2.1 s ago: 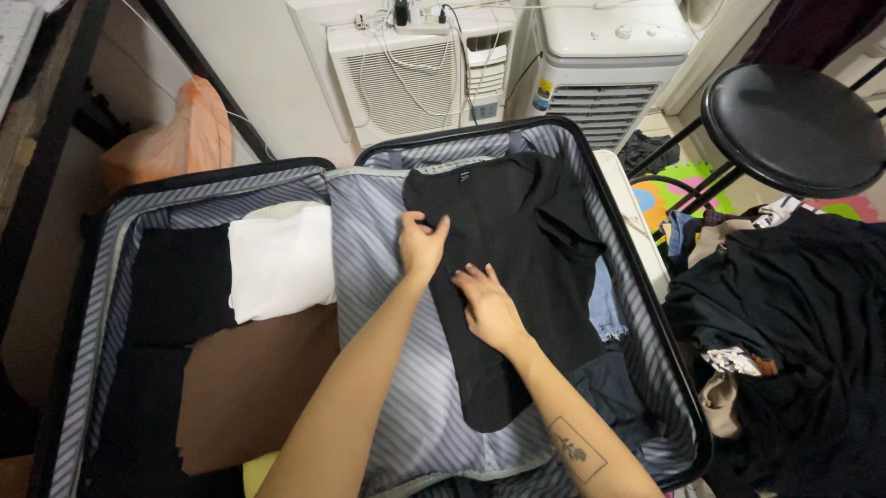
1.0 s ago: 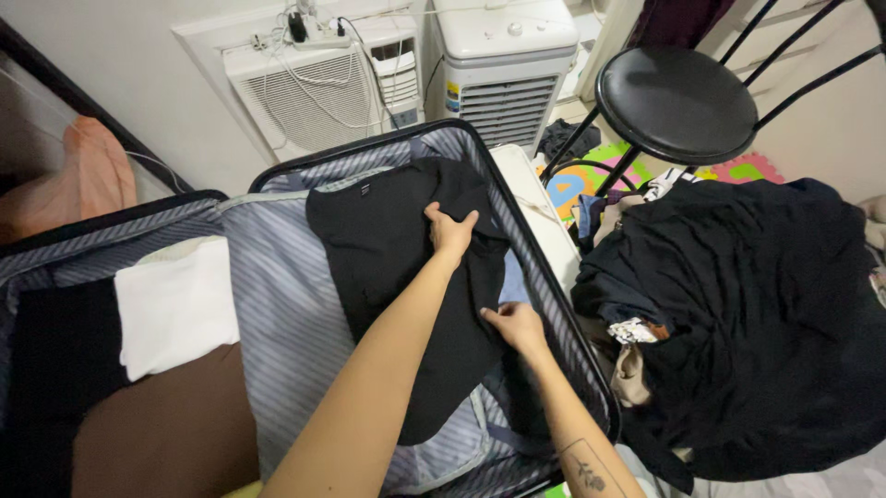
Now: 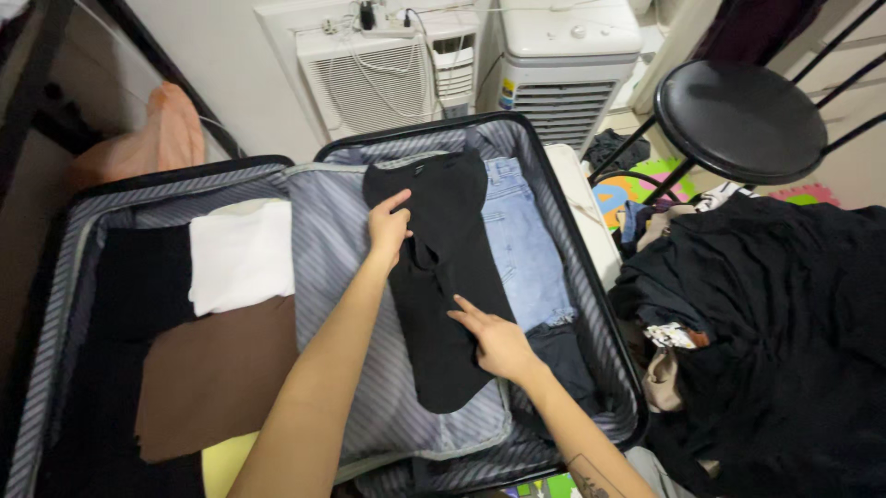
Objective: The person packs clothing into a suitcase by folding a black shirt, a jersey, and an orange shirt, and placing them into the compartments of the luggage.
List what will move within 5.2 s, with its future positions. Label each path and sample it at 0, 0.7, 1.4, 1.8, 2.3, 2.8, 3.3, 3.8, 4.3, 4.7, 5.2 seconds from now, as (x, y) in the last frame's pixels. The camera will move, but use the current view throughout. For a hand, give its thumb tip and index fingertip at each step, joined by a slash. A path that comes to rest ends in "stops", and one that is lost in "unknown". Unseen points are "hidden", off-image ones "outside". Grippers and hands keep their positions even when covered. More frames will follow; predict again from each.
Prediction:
small black fitted T-shirt: (443, 274) (437, 272) (438, 254) (445, 290) (438, 259) (439, 276) (440, 276) (437, 241) (427, 219) (427, 216) (434, 220)
left hand: (406, 214)/(408, 191) (402, 238)/(396, 226) (417, 224)/(401, 196) (451, 234)/(471, 209) (455, 285)/(461, 268) (406, 339)/(431, 322) (423, 366)/(441, 334) (418, 308)/(425, 292) (387, 203)/(392, 208) (393, 218)/(364, 210) (406, 230)/(410, 235)
right hand: (484, 345)/(452, 313) (446, 229)/(449, 198) (425, 269)/(438, 259) (470, 252)/(465, 256) (458, 222)/(474, 210) (528, 302)/(497, 281) (525, 333)/(491, 321) (505, 271)/(490, 258) (467, 176)/(466, 174) (466, 180)/(476, 183) (464, 209)/(472, 213)

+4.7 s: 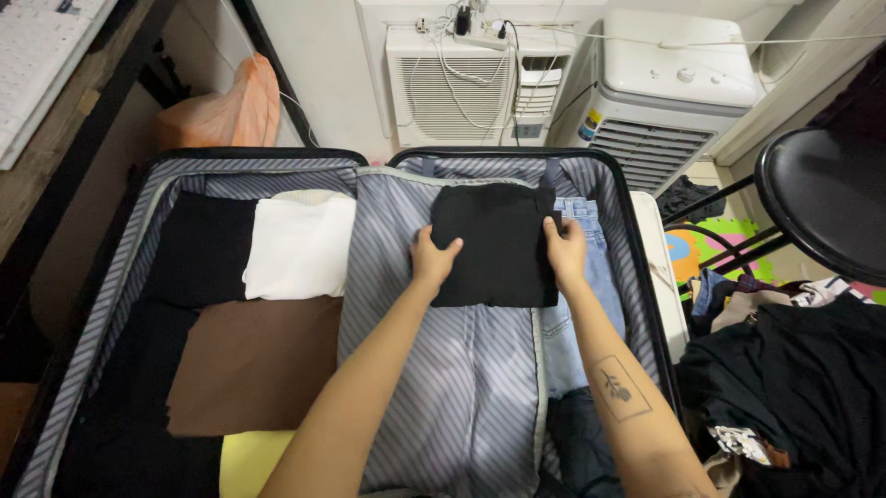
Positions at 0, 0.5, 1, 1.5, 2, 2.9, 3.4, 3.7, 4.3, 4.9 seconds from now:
small black fitted T-shirt: (494, 246) (502, 253) (499, 299) (500, 302) (501, 313) (499, 314) (503, 309) (501, 311) (498, 312) (278, 360)
left hand: (459, 241)/(431, 225) (471, 258)/(472, 262) (466, 293)/(461, 279) (455, 251)/(451, 236) (471, 272)/(465, 257) (443, 268)/(440, 256) (467, 266)/(450, 277) (479, 269)/(476, 276) (458, 290)/(458, 253) (192, 342)/(218, 306)
right hand: (545, 219)/(553, 223) (538, 252)/(543, 254) (548, 302)/(566, 294) (536, 267)/(540, 248) (559, 275)/(557, 266) (566, 314)/(555, 299) (579, 297)/(572, 311) (540, 278)/(545, 295) (536, 287)/(532, 270) (304, 323)/(312, 300)

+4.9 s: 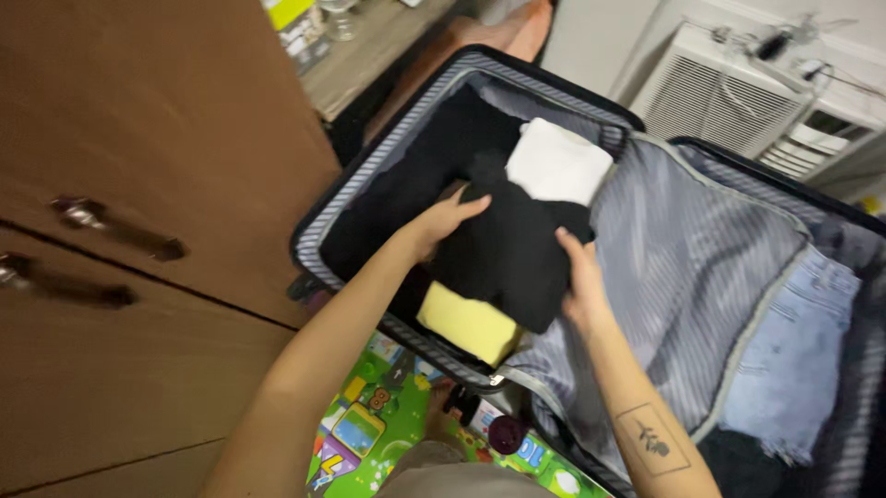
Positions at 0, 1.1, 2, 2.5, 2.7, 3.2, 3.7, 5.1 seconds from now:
small black fitted T-shirt: (509, 252) (459, 293) (448, 288) (471, 295) stops
left hand: (488, 200)/(496, 187) (456, 296)/(461, 238) (405, 320)/(451, 242) (435, 300)/(462, 226) (494, 272)/(507, 218) (637, 326)/(671, 290) (827, 496)/(879, 480) outside
right hand: (561, 233)/(560, 221) (448, 306)/(475, 248) (475, 353)/(473, 263) (491, 329)/(493, 247) (525, 302)/(547, 230) (674, 360)/(727, 322) outside outside

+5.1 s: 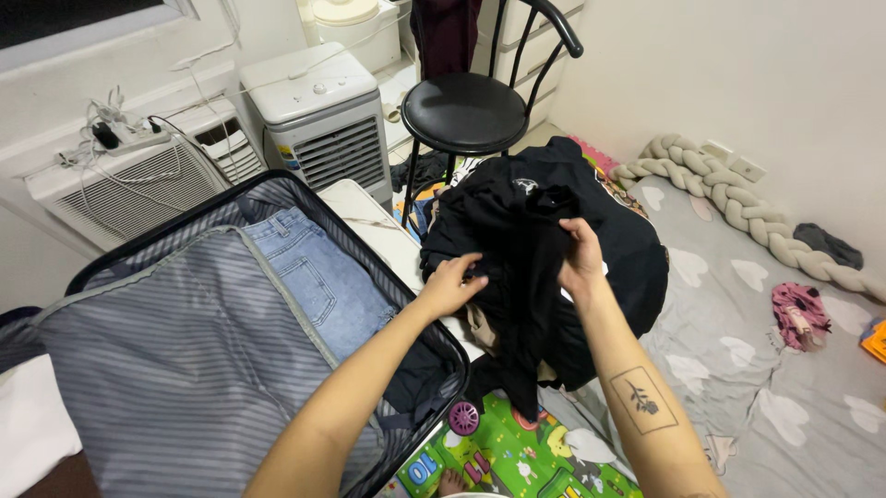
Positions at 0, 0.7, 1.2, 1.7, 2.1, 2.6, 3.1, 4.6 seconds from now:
larger black shirt with white neck label: (523, 263) (371, 275) (285, 351) (281, 352) (278, 358) (276, 353) (253, 343) (280, 336)
left hand: (482, 283)/(477, 257) (275, 293)/(298, 278) (160, 395)/(158, 390) (158, 370)/(160, 360) (159, 389)/(164, 379) (71, 426)/(76, 421) (179, 400)/(144, 374) (106, 376)/(100, 370)
right hand: (562, 222)/(547, 224) (405, 219)/(369, 228) (304, 274)/(300, 279) (242, 307)/(236, 317) (286, 359)/(269, 348) (331, 304)/(324, 293) (274, 350)/(270, 323) (369, 340)/(368, 342)

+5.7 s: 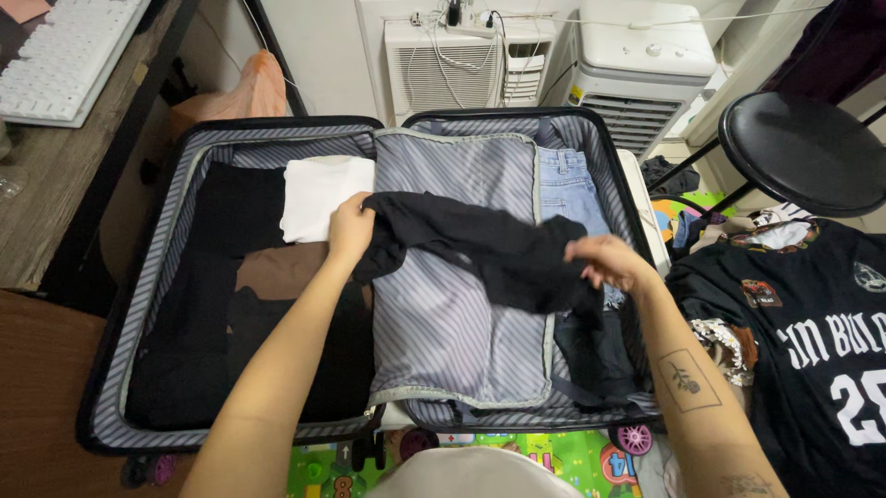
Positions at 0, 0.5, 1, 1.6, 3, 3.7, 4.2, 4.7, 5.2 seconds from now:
larger black shirt with white neck label: (485, 249) (504, 272) (524, 244) (521, 230) (524, 236) (514, 235) (494, 241) (494, 244) (498, 259)
left hand: (373, 206)/(375, 199) (444, 187)/(470, 192) (506, 256)/(499, 219) (437, 200)/(449, 201) (466, 274)/(460, 261) (426, 246)/(440, 234) (399, 183)/(397, 185) (401, 204)/(410, 198) (441, 205)/(431, 197)
right hand: (574, 249)/(571, 257) (498, 231)/(491, 170) (557, 150)/(546, 144) (640, 158)/(625, 170) (626, 252)/(623, 260) (505, 296)/(504, 276) (545, 238)/(541, 239) (579, 223)/(583, 214) (552, 208)/(567, 187)

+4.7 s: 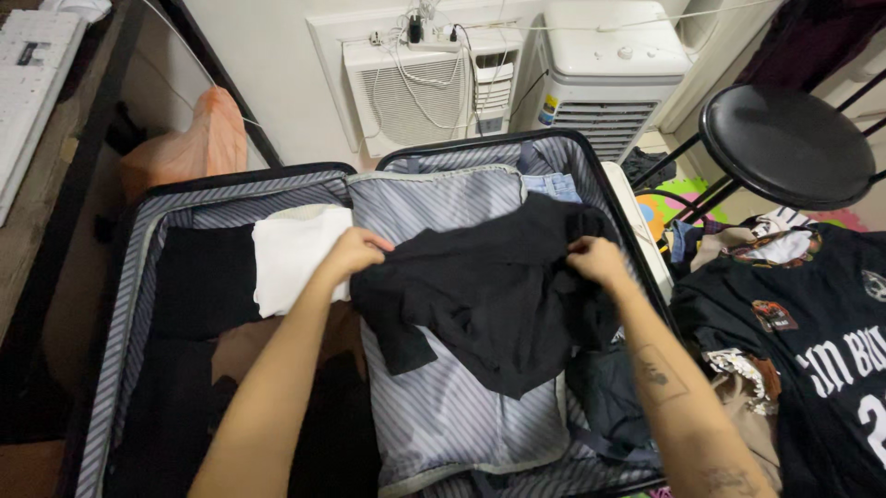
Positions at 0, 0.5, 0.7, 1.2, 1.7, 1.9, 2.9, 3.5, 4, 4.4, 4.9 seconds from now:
larger black shirt with white neck label: (485, 290) (490, 307) (493, 309) (487, 278) (491, 269) (477, 278) (455, 291) (452, 293) (456, 282) (480, 277) (477, 278)
left hand: (379, 260)/(388, 251) (422, 257)/(410, 249) (420, 271)/(411, 262) (401, 227)/(399, 207) (381, 299)/(373, 291) (347, 275)/(348, 270) (423, 366)/(409, 349) (413, 341)/(406, 341) (496, 308)/(503, 286) (542, 304)/(542, 268) (531, 252)/(530, 246)
right hand: (571, 258)/(573, 246) (540, 243)/(553, 218) (545, 236)/(548, 227) (538, 204)/(538, 186) (459, 357)/(463, 324) (456, 354)/(466, 335) (548, 347)/(554, 305) (596, 310)/(596, 304) (585, 265)/(596, 275) (679, 201)/(678, 194) (665, 204)/(656, 204)

